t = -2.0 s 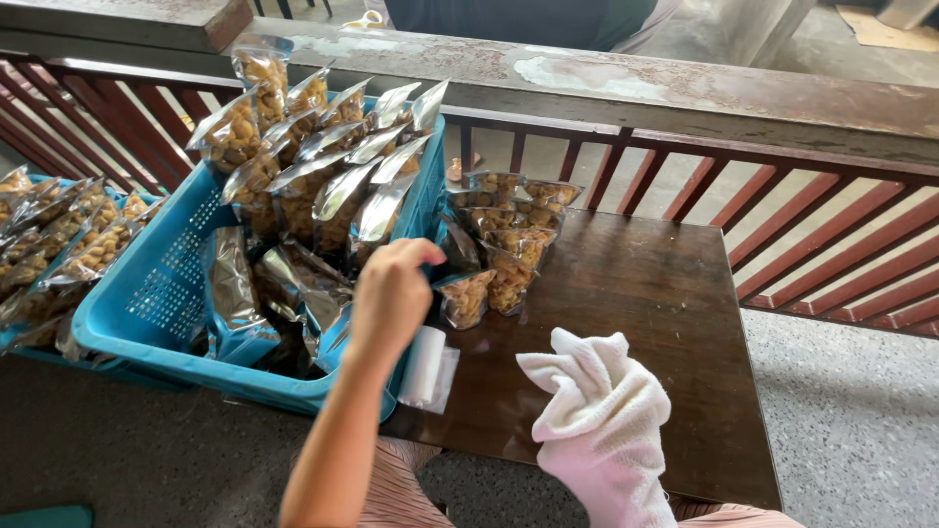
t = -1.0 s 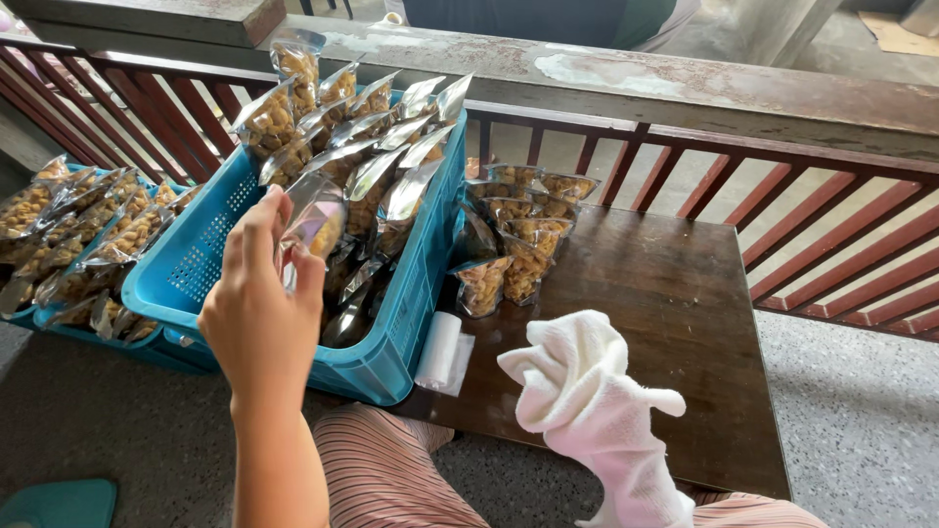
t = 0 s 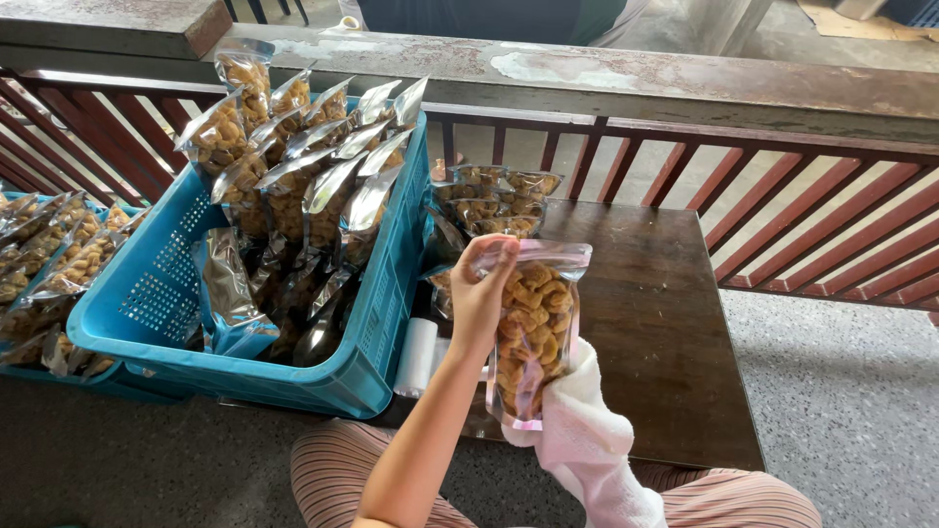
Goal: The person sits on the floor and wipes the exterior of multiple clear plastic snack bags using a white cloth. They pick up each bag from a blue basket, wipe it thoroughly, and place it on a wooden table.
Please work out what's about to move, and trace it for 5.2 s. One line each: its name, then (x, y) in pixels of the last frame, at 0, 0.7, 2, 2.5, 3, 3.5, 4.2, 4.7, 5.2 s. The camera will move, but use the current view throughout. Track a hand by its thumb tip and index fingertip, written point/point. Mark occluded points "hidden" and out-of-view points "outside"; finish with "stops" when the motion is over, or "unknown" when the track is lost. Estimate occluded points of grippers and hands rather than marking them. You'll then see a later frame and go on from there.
white cloth: (590, 433) (634, 360) (615, 391) (607, 376) (637, 378) (642, 381) (650, 383) (650, 398) (587, 423)
clear foil-backed snack bag: (534, 334) (526, 351) (503, 354) (519, 377) (508, 352) (508, 370) (534, 385) (533, 376) (531, 312)
left hand: (510, 249)/(510, 250) (539, 273)/(529, 258) (509, 285)/(516, 284) (519, 291)/(523, 293) (513, 283)/(518, 278) (523, 283)/(526, 279) (544, 324)/(541, 314) (525, 294)/(522, 300) (492, 263)/(483, 247)
right hand: (540, 391)/(546, 343) (579, 334)/(600, 295) (549, 346)/(545, 298) (532, 332)/(525, 281) (565, 334)/(558, 295) (565, 337)/(558, 299) (560, 337)/(556, 314) (580, 349)/(579, 312) (521, 384)/(532, 347)

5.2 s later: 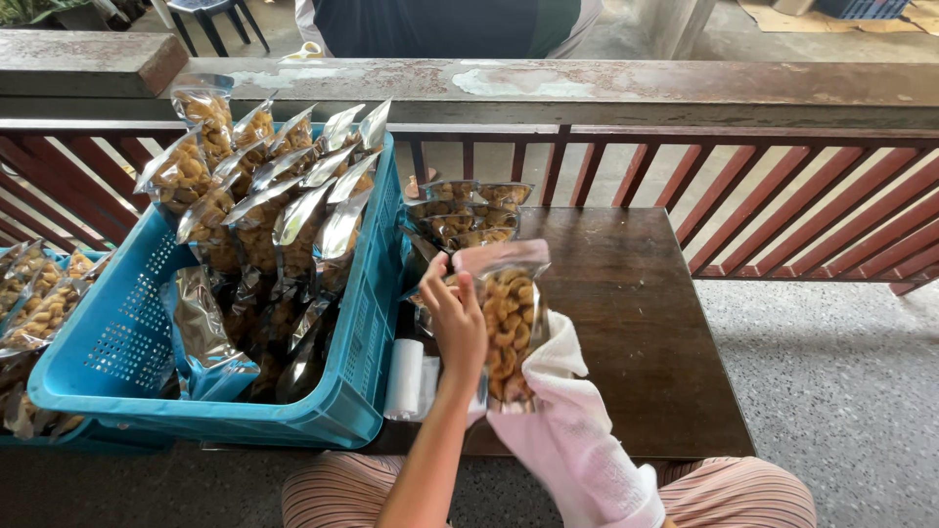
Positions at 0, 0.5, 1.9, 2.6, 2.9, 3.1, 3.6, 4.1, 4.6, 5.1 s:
white cloth: (572, 433) (571, 359) (576, 438) (581, 368) (567, 418) (582, 445) (567, 388) (534, 351) (569, 384) (589, 389)
clear foil-backed snack bag: (509, 326) (515, 315) (498, 291) (526, 325) (496, 309) (476, 317) (521, 313) (479, 284) (492, 292) (492, 292)
left hand: (467, 279)/(458, 263) (504, 329)/(521, 287) (442, 285)/(467, 278) (510, 324)/(516, 278) (462, 300)/(460, 294) (427, 310)/(445, 297) (502, 313)/(502, 294) (487, 302)/(458, 288) (517, 330)/(506, 324) (357, 259)/(319, 235)
right hand: (504, 400)/(513, 361) (516, 364)/(526, 329) (538, 408)/(538, 374) (522, 388)/(522, 359) (526, 395)/(525, 366) (533, 390)/(530, 362) (557, 332)/(535, 325) (533, 306)/(517, 296) (521, 354)/(517, 337) (533, 355)/(529, 365)

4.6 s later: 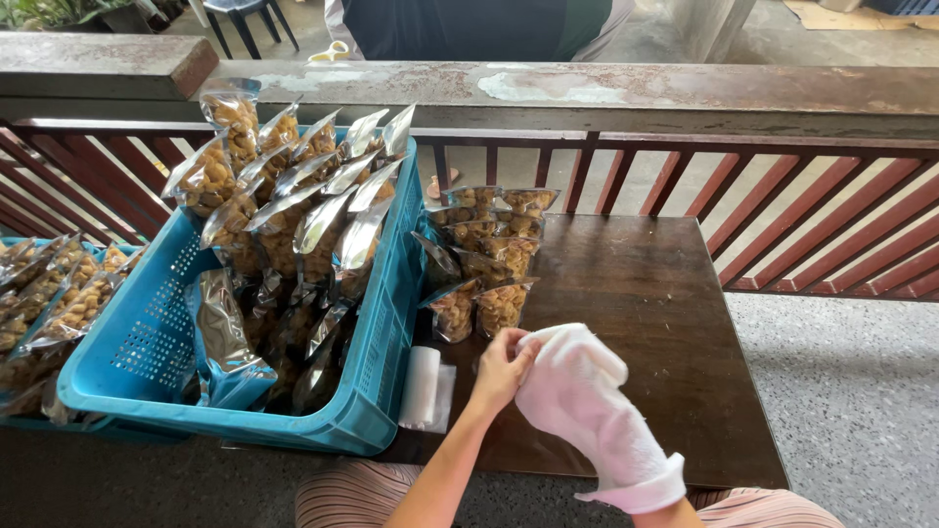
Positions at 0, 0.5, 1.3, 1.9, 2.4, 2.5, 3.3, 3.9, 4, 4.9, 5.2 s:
white cloth: (590, 408) (616, 428) (624, 456) (632, 415) (651, 400) (660, 402) (661, 401) (679, 406) (684, 412) (674, 419) (642, 432)
clear foil-backed snack bag: (358, 252) (358, 252) (521, 370) (537, 364) (533, 399) (553, 409) (524, 379) (523, 385) (526, 383) (513, 399) (536, 384)
left hand: (535, 345)/(524, 338) (373, 274)/(334, 248) (491, 282)/(494, 290) (540, 297)/(529, 282) (573, 331)/(570, 317) (571, 333)/(576, 322) (541, 319)/(551, 314) (525, 310)/(538, 310) (528, 315)/(538, 310) (513, 322)/(522, 310) (508, 297)/(514, 296)
right hand: (541, 379)/(537, 360) (555, 387)/(551, 399) (580, 400)/(564, 400) (598, 327)/(575, 337) (586, 348)/(598, 321) (589, 352)/(603, 321) (600, 345)/(599, 341) (706, 328)/(647, 338) (699, 332)/(654, 345) (585, 385)/(570, 365) (584, 351)/(577, 342)

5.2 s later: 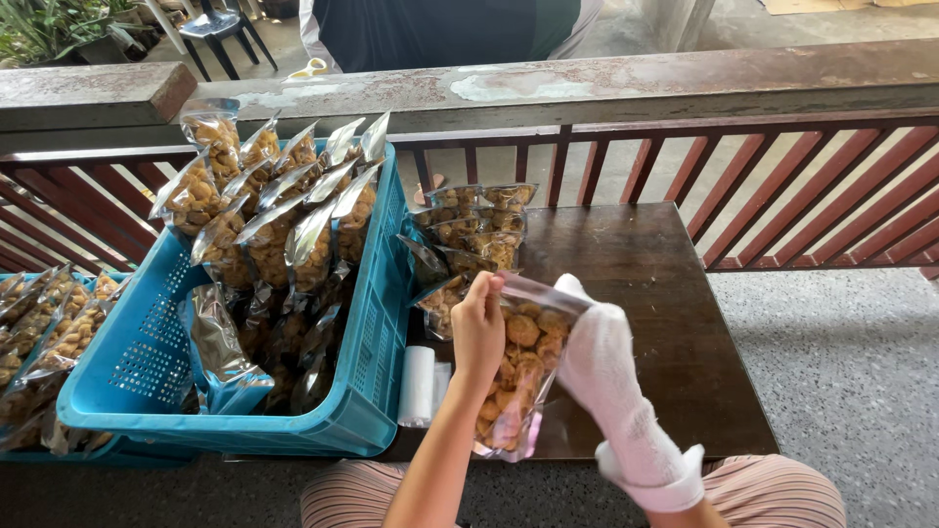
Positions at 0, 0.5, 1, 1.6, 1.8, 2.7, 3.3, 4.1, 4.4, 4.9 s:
white cloth: (619, 393) (573, 393) (544, 374) (549, 391) (576, 409) (565, 416) (597, 424) (592, 252) (590, 235) (598, 256)
clear foil-backed snack bag: (524, 364) (495, 342) (477, 312) (462, 298) (466, 304) (516, 346) (556, 326) (565, 213) (553, 213) (539, 217)
left hand: (489, 281)/(496, 280) (473, 307)/(489, 285) (468, 344)/(503, 303) (456, 318)/(470, 294) (422, 312)/(449, 292) (542, 370)/(510, 306) (557, 296)/(558, 264) (562, 200)/(563, 183) (553, 201)/(548, 191) (480, 169)/(476, 158)
right hand: (562, 323)/(554, 316) (539, 383)/(535, 360) (526, 345)/(514, 313) (507, 393)/(511, 332) (502, 390)/(510, 320) (494, 392)/(503, 353) (550, 393)/(558, 368) (572, 244)/(578, 232) (575, 230)/(579, 220) (582, 246)/(585, 226)

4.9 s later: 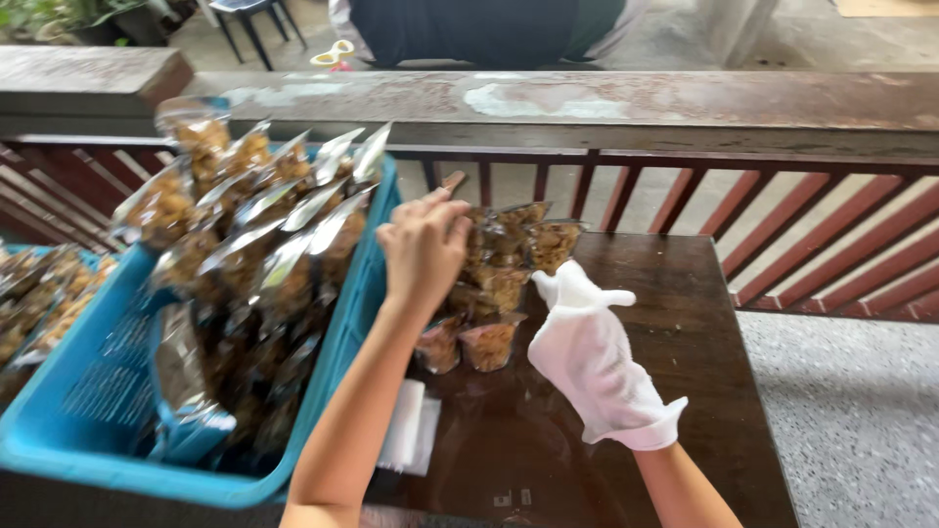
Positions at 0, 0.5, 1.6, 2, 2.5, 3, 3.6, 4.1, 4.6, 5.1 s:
white cloth: (594, 359) (435, 502) (680, 511) outside (583, 430) (581, 424) (605, 453) (581, 453) (570, 420) (588, 481)
clear foil-backed snack bag: (286, 276) (230, 267) (500, 490) (504, 474) (533, 469) (532, 460) (540, 468) (540, 497) (531, 493) (518, 488)
left hand: (464, 224)/(460, 210) (196, 249)/(190, 246) (488, 401)/(488, 405) (504, 385)/(502, 393) (528, 401)/(525, 403) (525, 389)/(516, 394) (528, 391)/(534, 387) (518, 388)/(531, 366) (522, 401)/(540, 380) (513, 392)/(528, 377)
right hand: (575, 342)/(580, 319) (362, 437)/(384, 478) (606, 431)/(615, 411) (571, 453)/(561, 413) (591, 411)/(594, 376) (582, 400)/(576, 363) (560, 398)/(568, 377) (541, 424)/(545, 409) (558, 407)/(552, 396) (558, 415)/(548, 398)

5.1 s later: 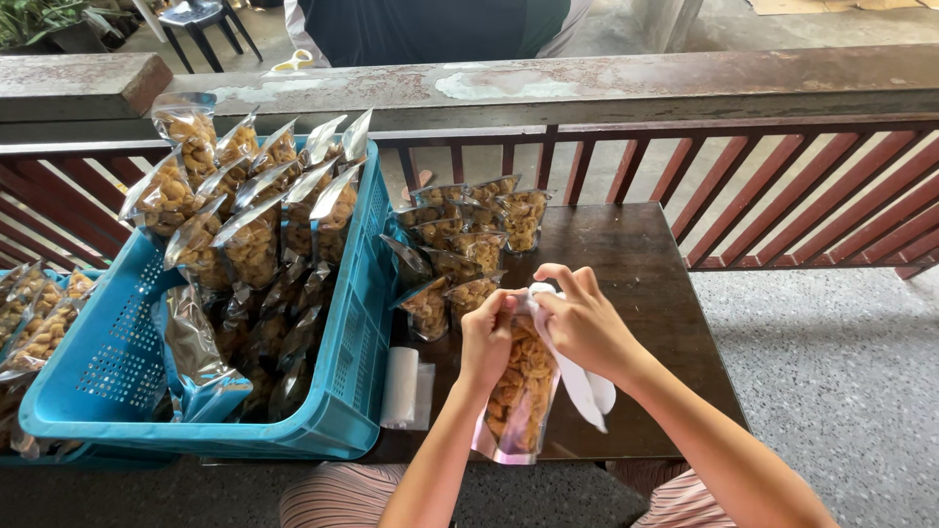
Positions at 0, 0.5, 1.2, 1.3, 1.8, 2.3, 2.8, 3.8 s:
white cloth: (575, 367) (549, 335) (559, 379) (560, 380) (573, 365) (591, 321) (543, 330) (545, 360)
clear foil-backed snack bag: (518, 381) (505, 361) (509, 383) (513, 387) (529, 362) (542, 336) (525, 297) (505, 296)
left hand: (511, 300)/(523, 288) (490, 282)/(503, 280) (511, 316)/(515, 310) (513, 314)/(519, 308) (510, 287)/(516, 283) (510, 267)/(501, 249) (473, 304)/(529, 296) (479, 321)/(511, 285)
right hand: (548, 317)/(540, 306) (539, 306)/(546, 292) (534, 326)/(526, 299) (533, 324)/(534, 308) (585, 311)/(587, 312) (571, 328)/(559, 315) (515, 365)/(504, 323) (524, 332)/(538, 286)

